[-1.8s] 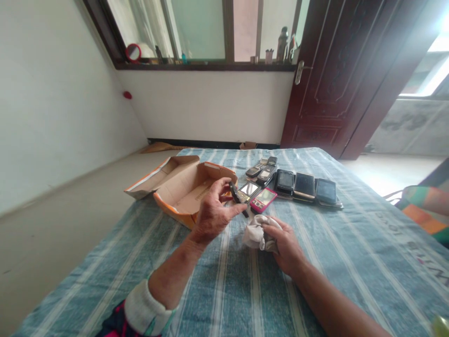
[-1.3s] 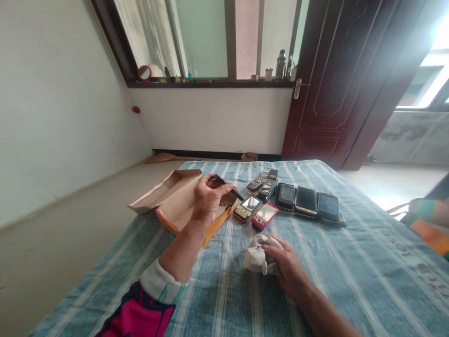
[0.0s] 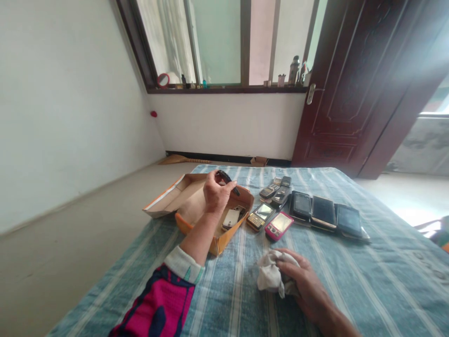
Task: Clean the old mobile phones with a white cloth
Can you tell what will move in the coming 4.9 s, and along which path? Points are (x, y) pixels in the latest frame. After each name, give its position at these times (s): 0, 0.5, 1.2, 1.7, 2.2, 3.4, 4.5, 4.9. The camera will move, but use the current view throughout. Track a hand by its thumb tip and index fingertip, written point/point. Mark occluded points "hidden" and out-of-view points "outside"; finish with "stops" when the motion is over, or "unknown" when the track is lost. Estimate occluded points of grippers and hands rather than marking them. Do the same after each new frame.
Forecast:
black mobile phone: (227, 182) (233, 176) (232, 173) (231, 182) (224, 191) (225, 182) (220, 193) (220, 195)
left hand: (236, 181)/(222, 172) (242, 178)/(230, 168) (239, 174)/(231, 161) (237, 179)/(231, 169) (229, 190)/(226, 181) (232, 183)/(226, 169) (226, 192)/(222, 181) (227, 195)/(222, 185)

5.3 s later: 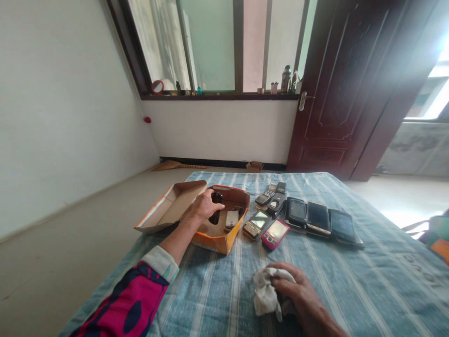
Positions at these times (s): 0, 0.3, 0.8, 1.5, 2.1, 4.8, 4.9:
black mobile phone: (215, 207) (214, 211) (212, 214) (211, 217) (211, 218) (216, 213) (216, 213)
white cloth: (270, 290) (269, 291) (269, 291) (269, 292) (269, 292) (277, 276) (277, 275)
left hand: (223, 206)/(217, 196) (222, 208)/(217, 200) (220, 212)/(215, 203) (221, 206)/(218, 201) (224, 206)/(221, 202) (265, 266)/(260, 273) (262, 261)/(257, 266)
right hand: (270, 281)/(265, 274) (271, 282)/(265, 274) (271, 283)/(264, 275) (270, 282)/(265, 274) (270, 282)/(265, 274) (283, 263)/(281, 260) unknown

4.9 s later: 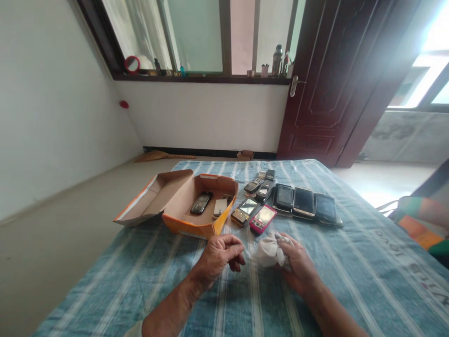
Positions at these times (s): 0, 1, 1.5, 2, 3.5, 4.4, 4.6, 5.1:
white cloth: (262, 259) (257, 256) (256, 269) (264, 262) (278, 265) (265, 267) (266, 272) (267, 271)
left hand: (247, 247)/(243, 251) (256, 244)/(251, 256) (261, 252)/(247, 262) (266, 253)/(261, 264) (247, 241)/(237, 256) (268, 265)/(255, 265) (273, 277)/(254, 272) (273, 288)/(260, 273)

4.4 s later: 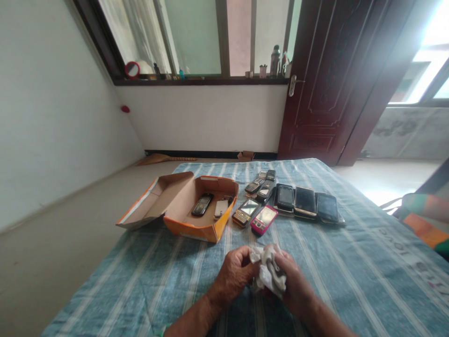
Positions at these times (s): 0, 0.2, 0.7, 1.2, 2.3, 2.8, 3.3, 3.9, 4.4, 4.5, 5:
white cloth: (267, 268) (268, 273) (269, 271) (267, 266) (268, 263) (268, 263) (268, 260) (265, 244) (260, 250) (259, 253) (251, 250)
left hand: (270, 266)/(257, 266) (275, 278)/(256, 273) (275, 288)/(262, 274) (260, 249)/(258, 258) (263, 262)/(253, 266) (261, 258)/(256, 264) (262, 262)/(252, 262) (262, 263)/(260, 250) (265, 266)/(259, 240) (265, 267)/(259, 244) (254, 253)/(250, 255)

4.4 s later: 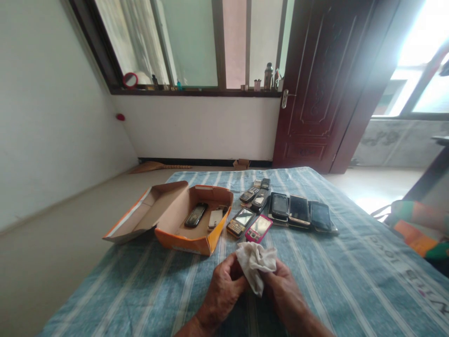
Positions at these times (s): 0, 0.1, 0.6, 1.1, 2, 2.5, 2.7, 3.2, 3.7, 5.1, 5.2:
white cloth: (255, 263) (254, 266) (246, 264) (254, 269) (259, 274) (259, 259) (258, 265) (255, 274) (249, 262) (264, 275) (266, 275)
left hand: (261, 280)/(255, 253) (261, 282)/(255, 257) (250, 267)/(245, 269) (244, 278)/(251, 284) (256, 272)/(255, 272) (244, 259)/(243, 259) (255, 274)/(254, 262) (254, 278)/(254, 279) (247, 273)/(249, 273) (254, 278)/(264, 271) (256, 280)/(267, 270)
right hand: (257, 266)/(251, 260) (252, 272)/(247, 266) (247, 282)/(241, 272) unknown

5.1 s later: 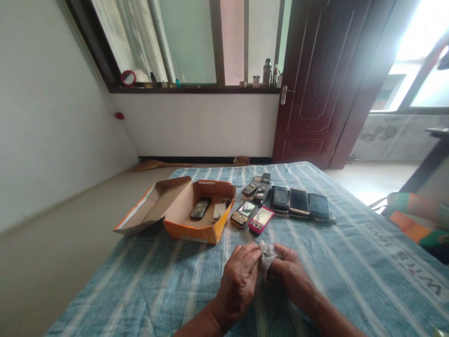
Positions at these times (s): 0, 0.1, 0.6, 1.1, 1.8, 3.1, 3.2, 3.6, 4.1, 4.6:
white cloth: (266, 257) (268, 257) (260, 257) (263, 259) (261, 253) (262, 257) (263, 255) (263, 254) (266, 251) (280, 242)
left hand: (257, 260)/(267, 254) (259, 262)/(269, 253) (252, 261)/(260, 258) (256, 263)/(262, 262) (252, 260)/(261, 256) (256, 256)/(256, 258) (257, 256)/(255, 263) (255, 257)/(261, 261) (252, 254)/(253, 260) (236, 246)/(238, 234)
right hand: (261, 261)/(263, 263) (263, 260)/(262, 258) (257, 270)/(255, 261) (259, 263)/(260, 263) (259, 259)/(256, 258) (260, 256)/(254, 257) (261, 255)/(255, 255) (262, 252)/(260, 254) (266, 248)/(265, 251) (276, 237)/(275, 239)

